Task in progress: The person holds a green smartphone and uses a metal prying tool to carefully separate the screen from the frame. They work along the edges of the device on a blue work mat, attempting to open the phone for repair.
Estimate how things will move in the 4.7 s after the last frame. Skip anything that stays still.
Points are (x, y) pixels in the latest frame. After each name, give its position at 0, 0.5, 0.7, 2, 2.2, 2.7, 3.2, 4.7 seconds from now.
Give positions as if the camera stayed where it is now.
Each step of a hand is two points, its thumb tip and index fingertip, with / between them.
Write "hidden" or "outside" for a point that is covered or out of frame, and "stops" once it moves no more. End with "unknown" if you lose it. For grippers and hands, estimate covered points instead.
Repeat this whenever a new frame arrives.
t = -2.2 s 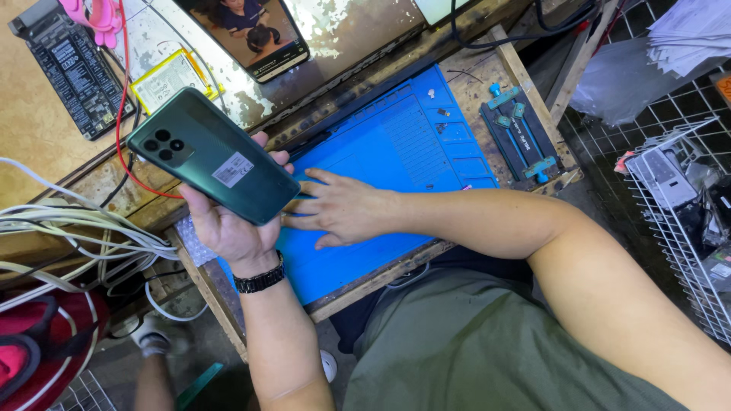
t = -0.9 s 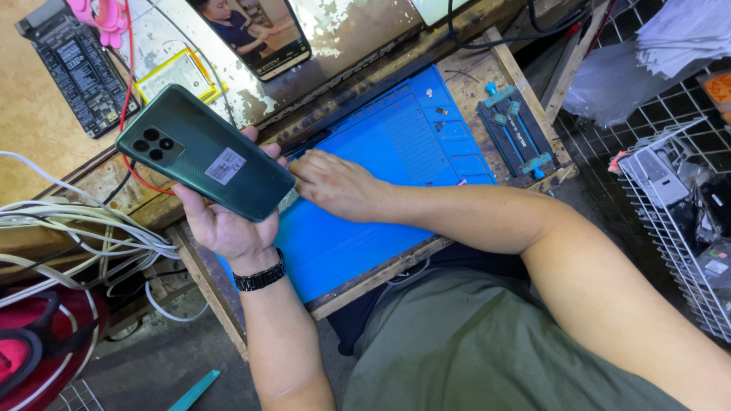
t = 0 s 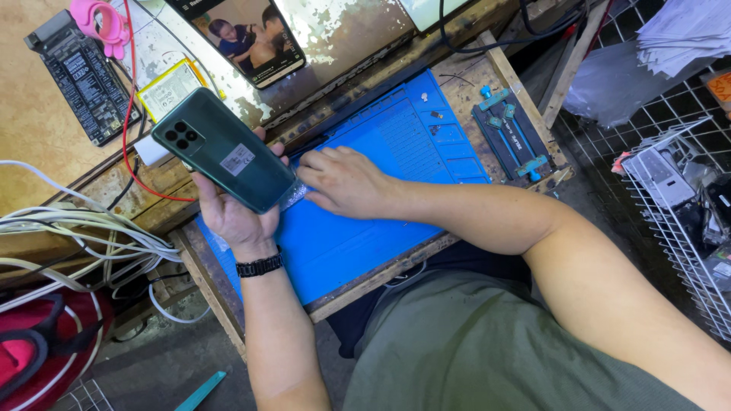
green smartphone: (224, 151) (247, 152) (248, 151) (251, 149) (250, 150) (250, 149) (251, 149) (261, 148)
thin metal prying tool: (297, 183) (312, 171) (313, 171) (314, 169) (314, 170) (314, 168) (314, 169) (308, 142)
left hand: (189, 178)/(229, 129) (211, 175)/(254, 128) (212, 173)/(256, 129) (216, 171)/(258, 127) (216, 171)/(258, 127) (217, 171)/(259, 127) (218, 170)/(260, 127) (223, 170)/(269, 130)
right hand: (310, 202)/(301, 178) (313, 182)/(309, 159) (314, 184)/(310, 159) (313, 184)/(311, 159) (312, 185)/(311, 160) (311, 185)/(311, 159) (311, 185)/(311, 159) (316, 153)/(299, 134)

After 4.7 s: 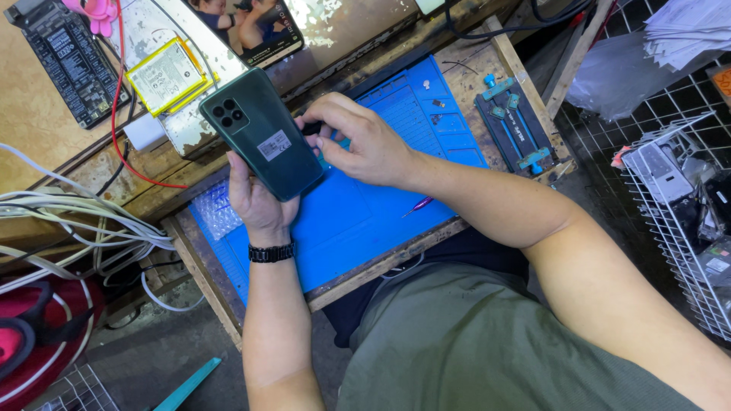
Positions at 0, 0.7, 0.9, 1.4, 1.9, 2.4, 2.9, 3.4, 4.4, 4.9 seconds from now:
green smartphone: (263, 134) (263, 132) (265, 133) (307, 144) (370, 174) (379, 188) (373, 185) stops
thin metal prying tool: (312, 128) (311, 127) (313, 128) (337, 116) (437, 109) (425, 127) (414, 142) (405, 156) stops
left hand: (223, 155)/(272, 114) (224, 151)/(272, 114) (226, 152)/(275, 115) (285, 166)/(311, 124) (383, 204)/(363, 147) (391, 215)/(374, 159) (384, 216)/(370, 159) stops
right hand: (320, 140)/(303, 120) (313, 143)/(302, 123) (314, 142)/(303, 124) (341, 111)/(330, 88) (426, 125)/(423, 105) (442, 223)/(437, 202) (406, 154)/(403, 148) (402, 153)/(412, 151) (417, 162)/(407, 157) (414, 151)/(403, 147)

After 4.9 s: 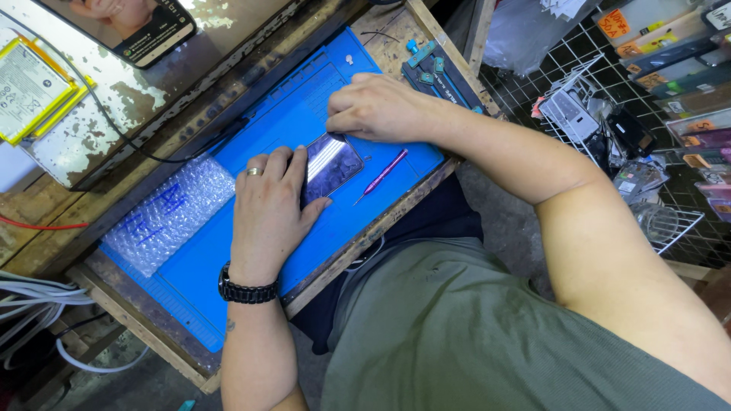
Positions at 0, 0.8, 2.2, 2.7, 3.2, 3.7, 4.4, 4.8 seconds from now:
right hand: (345, 135)/(334, 132) (340, 136)/(339, 129) (334, 142)/(338, 135) (340, 141)/(345, 134) (339, 140)/(343, 133) (334, 140)/(336, 135) stops

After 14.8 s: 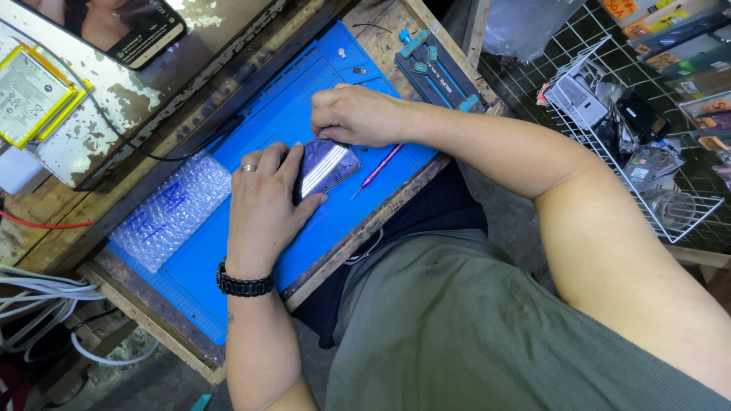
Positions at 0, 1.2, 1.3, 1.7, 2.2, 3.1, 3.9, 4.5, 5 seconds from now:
green smartphone: (307, 177) (308, 176) (308, 176) (308, 177) (308, 177) (313, 175) stops
thin metal prying tool: (320, 135) (324, 130) (330, 127) (322, 137) (319, 136) (330, 137) (344, 132) stops
left hand: (322, 202)/(299, 144) (323, 202)/(299, 146) (322, 202)/(299, 145) (322, 202)/(299, 145) (323, 203)/(298, 144) (325, 202)/(316, 141) (331, 197)/(323, 136) stops
right hand: (323, 141)/(322, 136) (325, 131)/(319, 129) (329, 130)/(321, 125) (323, 142)/(322, 137) (316, 138)/(318, 131) (326, 132)/(332, 130) (343, 128)/(345, 132) (338, 132)/(328, 131) (337, 136)/(329, 141)

